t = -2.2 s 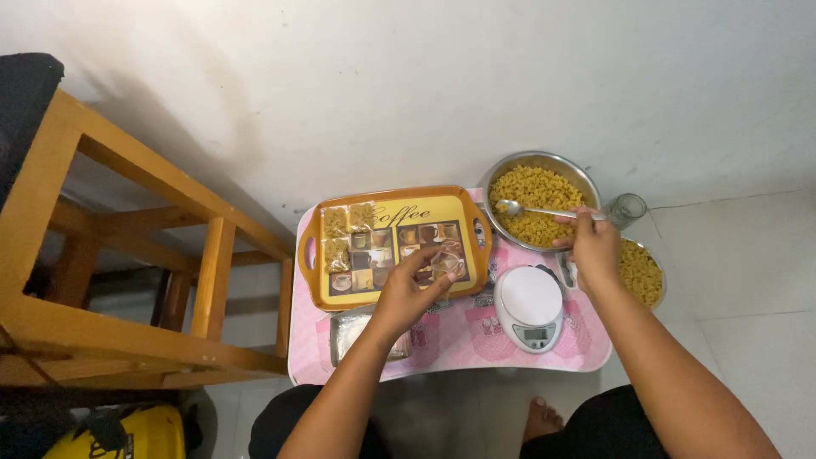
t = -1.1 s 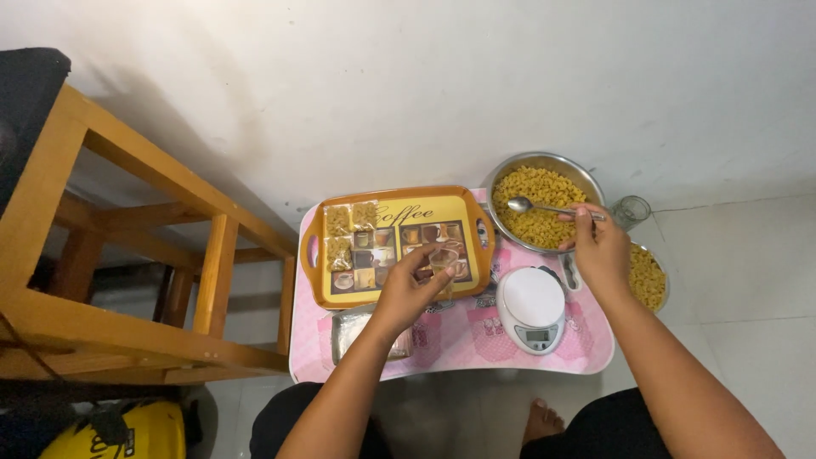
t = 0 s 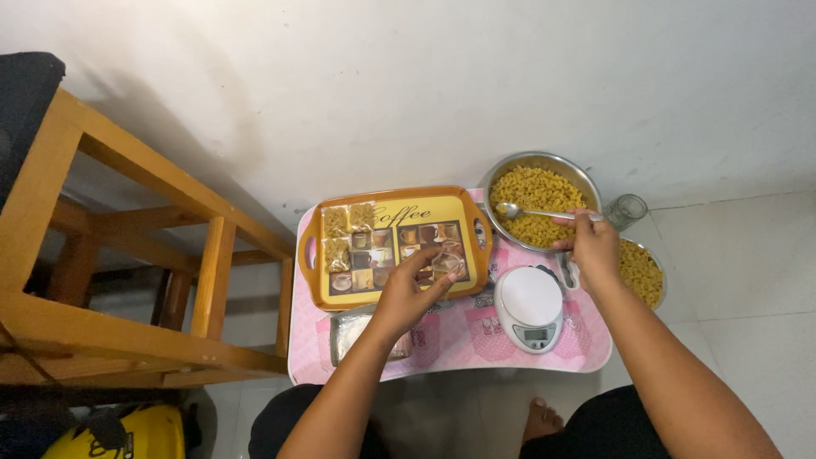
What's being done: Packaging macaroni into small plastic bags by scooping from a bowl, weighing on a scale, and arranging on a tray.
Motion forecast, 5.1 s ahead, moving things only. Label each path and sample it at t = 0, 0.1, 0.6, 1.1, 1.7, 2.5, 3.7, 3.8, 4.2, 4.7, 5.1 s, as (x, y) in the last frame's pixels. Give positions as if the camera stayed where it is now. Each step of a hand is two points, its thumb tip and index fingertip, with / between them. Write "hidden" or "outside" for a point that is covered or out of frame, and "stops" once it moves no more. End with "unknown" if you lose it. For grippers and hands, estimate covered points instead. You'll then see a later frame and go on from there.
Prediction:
long metal spoon: (548, 214) (551, 212) (505, 248) (568, 211) (558, 202) stops
small clear zip bag of macaroni: (447, 266) (448, 267) (447, 266) (432, 266) (460, 269) (531, 287) (530, 283) (530, 283) (530, 283) (516, 270) (505, 291)
left hand: (453, 281)/(443, 252) (453, 281)/(444, 253) (453, 280)/(439, 251) (430, 261)/(426, 230) (447, 266)/(462, 236) (518, 272)/(514, 269) (489, 254)/(481, 244) (490, 254)/(483, 245) (513, 266)/(506, 250) (519, 291)/(513, 257) (518, 327)/(517, 274)
right hand: (582, 217)/(570, 213) (585, 213)/(573, 210) (535, 245)/(522, 244) (593, 212)/(596, 212) (519, 263)/(515, 247) (540, 271)/(539, 264) (570, 255)/(565, 254) (570, 254)/(565, 253) (563, 257)/(557, 255) (544, 271)/(537, 271) (523, 273)/(509, 281)

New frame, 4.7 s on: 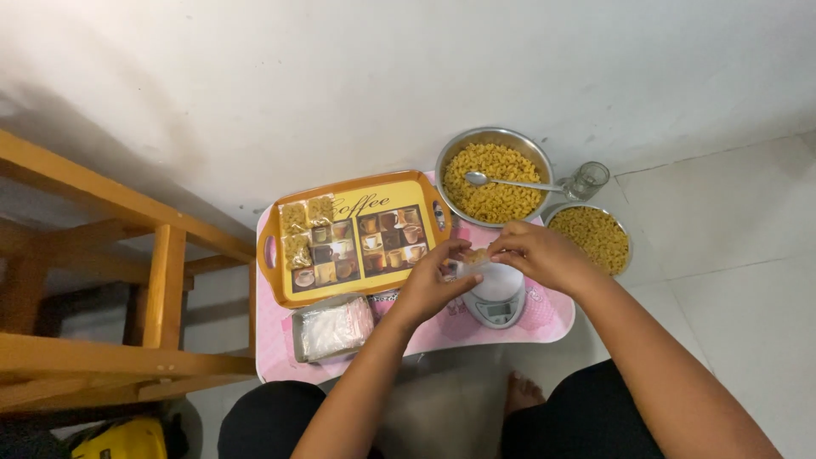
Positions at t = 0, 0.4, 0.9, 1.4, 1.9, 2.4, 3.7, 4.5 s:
long metal spoon: (514, 184) (514, 184) (514, 184) (514, 184) (531, 189) (468, 244) (457, 250) (474, 235)
small clear zip bag of macaroni: (473, 261) (459, 285) (433, 275) (401, 265) (401, 265) (408, 276) stops
left hand: (476, 283)/(469, 248) (470, 322)/(469, 266) (444, 306)/(435, 260) (418, 285)/(402, 251) (416, 282)/(400, 253) (431, 289)/(413, 256) stops
right hand: (500, 260)/(494, 260) (476, 264)/(462, 274) (492, 226)/(492, 243) (540, 207)/(548, 197) (547, 185)/(547, 188) (491, 229)/(483, 236) (470, 232)/(462, 242) (502, 215)/(489, 222)

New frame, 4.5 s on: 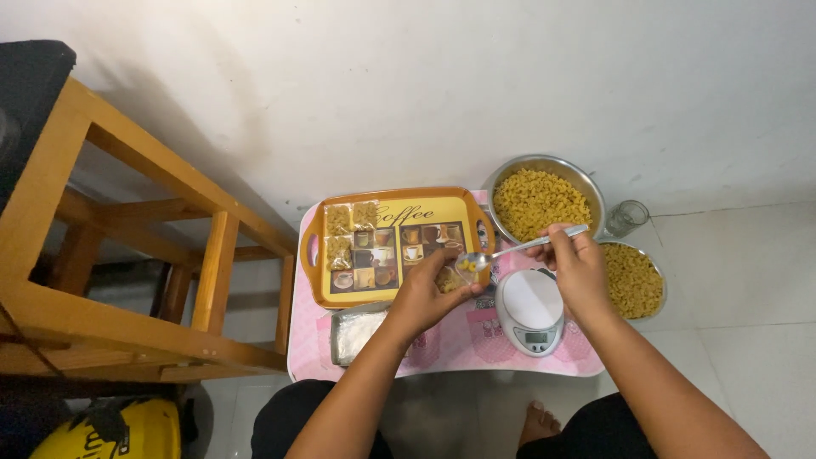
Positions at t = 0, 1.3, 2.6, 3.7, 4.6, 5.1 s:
long metal spoon: (523, 246) (561, 216) (554, 213) stops
small clear zip bag of macaroni: (454, 275) (479, 283) (527, 285) (527, 285) (463, 281) (459, 294)
left hand: (480, 294)/(460, 256) (466, 268)/(463, 266) (496, 255)/(484, 245) (514, 272)/(507, 253) (460, 275)/(461, 265) (465, 284)/(463, 273)
right hand: (555, 230)/(541, 235) (591, 222)/(606, 214) (552, 260)/(562, 265) (564, 257)/(570, 264) (478, 277)/(472, 263) (468, 292)/(470, 274)

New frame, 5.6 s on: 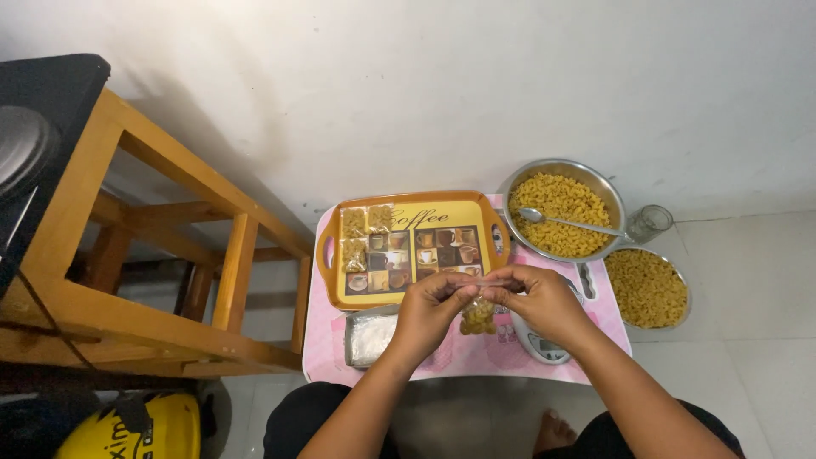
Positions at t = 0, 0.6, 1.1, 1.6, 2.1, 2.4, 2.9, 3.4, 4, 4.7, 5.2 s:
small clear zip bag of macaroni: (478, 312) (479, 306) (481, 302) (478, 299) (478, 292) (481, 286) (484, 281) (485, 283) (488, 298) stops
left hand: (478, 292)/(481, 282) (477, 292)/(479, 286) (486, 292)/(488, 286) (474, 290)/(479, 286) (490, 318)/(486, 292) (501, 314)/(491, 293) (502, 312)/(483, 287) (491, 303)/(489, 292) (489, 303)/(486, 289) (478, 288)/(485, 289) (474, 286)/(477, 276)
right hand: (483, 298)/(487, 285) (487, 297)/(487, 287) (488, 295)/(488, 288) (490, 291)/(490, 287) (496, 283)/(493, 274) (490, 294)/(494, 256) (486, 299)/(492, 250) (489, 297)/(497, 247) (503, 275)/(499, 255) (499, 278)/(495, 270) (498, 277)/(496, 276)

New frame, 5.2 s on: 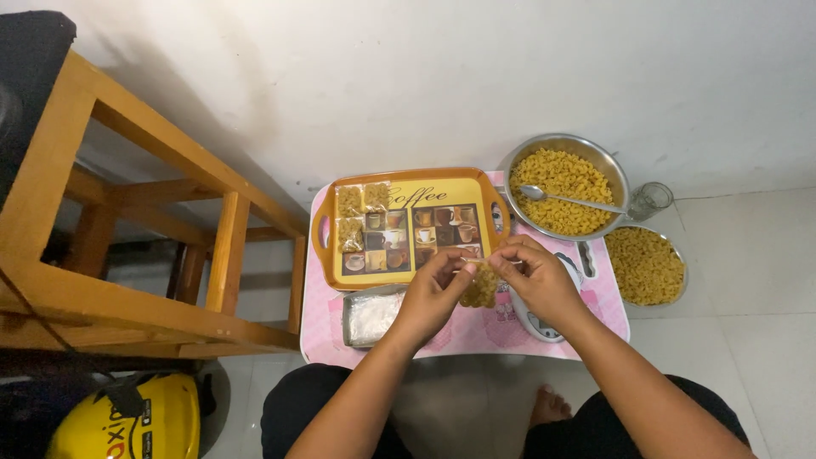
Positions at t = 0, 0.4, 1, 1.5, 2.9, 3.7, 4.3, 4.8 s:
small clear zip bag of macaroni: (478, 283) (470, 277) (414, 235) (377, 227) (363, 225) (372, 234) stops
left hand: (470, 270)/(473, 260) (458, 258)/(466, 261) (364, 218)/(370, 206) (305, 205)/(310, 191) (311, 206)/(312, 188) (366, 246)/(364, 230) (408, 332)/(399, 290) (419, 316)/(419, 274)
right hand: (494, 261)/(492, 260) (490, 262)/(484, 259) (435, 219)/(432, 222) (392, 216)/(392, 216) (375, 237)/(374, 227) (499, 216)/(496, 198) (573, 239)/(579, 219) (553, 245)/(553, 223)

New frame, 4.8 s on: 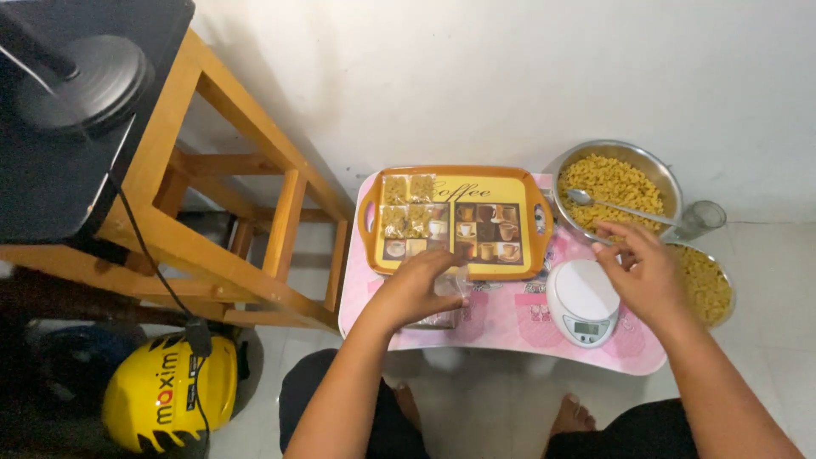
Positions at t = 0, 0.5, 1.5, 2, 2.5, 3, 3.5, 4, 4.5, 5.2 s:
long metal spoon: (624, 209) (624, 209) (624, 209) (624, 209) (624, 209) (620, 210) (609, 209) (622, 209) (598, 221) (634, 202)
small clear zip bag: (453, 283) (494, 290) (504, 297) (502, 293) (490, 268) (491, 269) (491, 267) (492, 266) (497, 264) (496, 260)
left hand: (457, 304)/(461, 264) (504, 319)/(503, 272) (519, 325)/(520, 275) (517, 316)/(520, 277) (502, 286)/(496, 250) (503, 283)/(498, 251) (502, 283)/(497, 251) (504, 285)/(495, 250) (505, 280)/(496, 248) (505, 275)/(495, 242)
right hand: (598, 250)/(600, 228) (531, 313)/(512, 293) (518, 318)/(511, 301) (514, 315)/(513, 299) (637, 228)/(645, 224) (647, 208)/(647, 211) (639, 214)/(629, 210) (661, 213)/(652, 213) (649, 215)/(630, 216) (673, 209)/(653, 206)

